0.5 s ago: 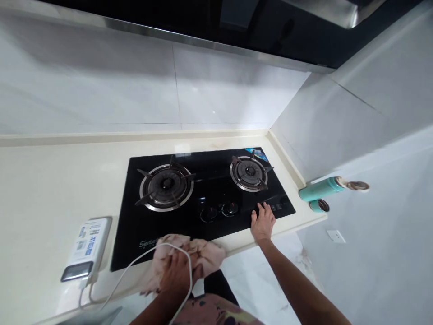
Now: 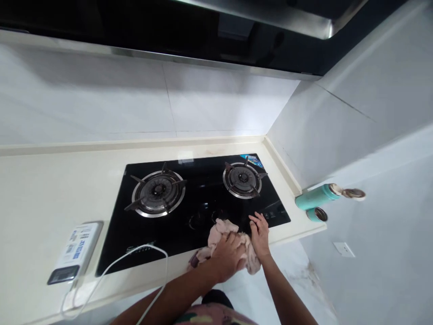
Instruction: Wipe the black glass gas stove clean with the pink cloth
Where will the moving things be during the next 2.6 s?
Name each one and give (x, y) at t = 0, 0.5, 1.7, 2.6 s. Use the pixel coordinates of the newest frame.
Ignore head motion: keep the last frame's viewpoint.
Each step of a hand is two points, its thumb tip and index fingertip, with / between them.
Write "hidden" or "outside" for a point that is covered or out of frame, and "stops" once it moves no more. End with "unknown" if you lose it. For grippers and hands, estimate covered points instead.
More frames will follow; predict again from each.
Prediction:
pink cloth: (230, 244) (228, 247) (252, 225) (206, 152)
left hand: (244, 261)/(244, 247) (167, 256)/(172, 248) (166, 254)/(169, 243) (167, 259)/(172, 245)
right hand: (255, 222)/(250, 218) (202, 267)/(202, 248) (239, 217)/(234, 217) (208, 145)/(210, 138)

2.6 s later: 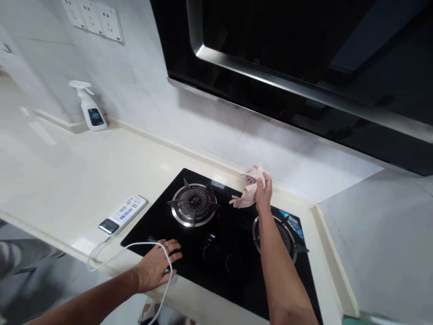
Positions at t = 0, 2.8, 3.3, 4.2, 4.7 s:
pink cloth: (252, 187) outside (301, 317) (255, 305) outside
left hand: (172, 268)/(182, 257) (174, 260)/(181, 249) stops
right hand: (257, 182)/(260, 177) outside (320, 300)/(321, 291) (247, 297)/(249, 288) (316, 324)/(314, 314)

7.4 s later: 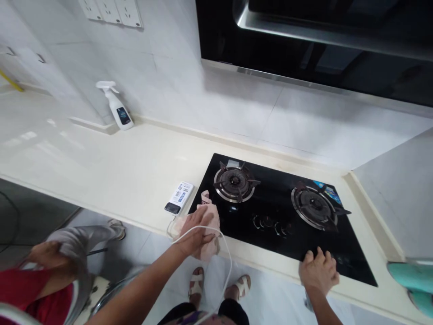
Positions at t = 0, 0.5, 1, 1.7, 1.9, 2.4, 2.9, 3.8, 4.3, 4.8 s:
pink cloth: (202, 227) (192, 223) (248, 245) (222, 233) (240, 224) (234, 223) (208, 212) (203, 229) (276, 263) (193, 237)
left hand: (211, 234)/(212, 216) (208, 227)/(203, 211) (267, 269)/(269, 246) (232, 240)/(241, 223) (252, 225)/(258, 211) (243, 237)/(246, 220) (213, 202)/(214, 190) (207, 240)/(206, 224) (277, 294)/(288, 275) (187, 253)/(198, 236)

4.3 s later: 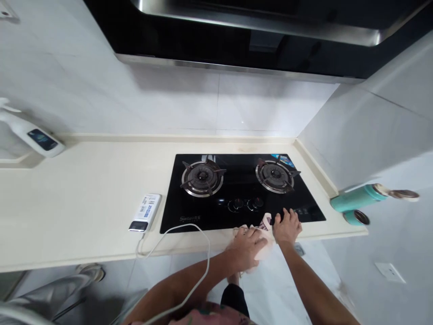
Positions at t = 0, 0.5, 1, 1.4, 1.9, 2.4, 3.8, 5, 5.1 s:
pink cloth: (256, 237) (174, 248) (174, 247) (186, 227) (172, 224) (168, 190) (201, 221) (207, 231) (223, 229)
left hand: (261, 262)/(267, 242) (172, 266)/(179, 244) (179, 261)/(181, 241) (187, 230)/(186, 213) (181, 226)/(178, 212) (168, 183)/(161, 172) (213, 220)/(212, 208) (219, 241)/(220, 226) (236, 241)/(238, 225)

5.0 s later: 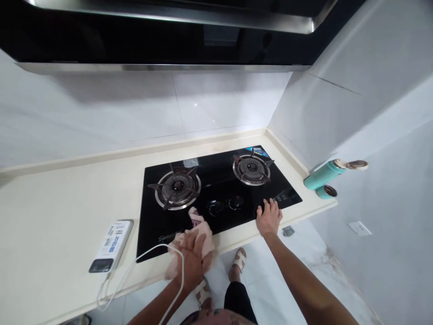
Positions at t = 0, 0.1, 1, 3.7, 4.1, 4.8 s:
pink cloth: (194, 245) (210, 237) (230, 232) (277, 195) (247, 203) (212, 172)
left hand: (207, 252)/(206, 236) (225, 247)/(224, 230) (174, 244)/(175, 231) (165, 244)/(160, 232) (165, 245)/(160, 234) (167, 246)/(163, 234)
right hand: (261, 207)/(264, 200) (261, 207)/(264, 200) (259, 207)/(260, 201) (261, 208)/(259, 195) (244, 214)/(237, 207) (211, 167)/(209, 160)

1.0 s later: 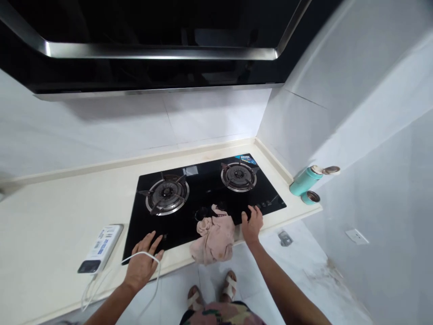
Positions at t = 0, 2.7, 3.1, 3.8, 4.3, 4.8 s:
pink cloth: (214, 238) (261, 202) (233, 210) (201, 181) (198, 197) (205, 177)
left hand: (160, 249)/(162, 237) (153, 250)/(149, 239) stops
right hand: (243, 213)/(245, 207) (247, 215)/(244, 202) (230, 221)/(224, 213) (199, 175)/(199, 169) (190, 203)/(191, 192) (203, 173)/(204, 169)

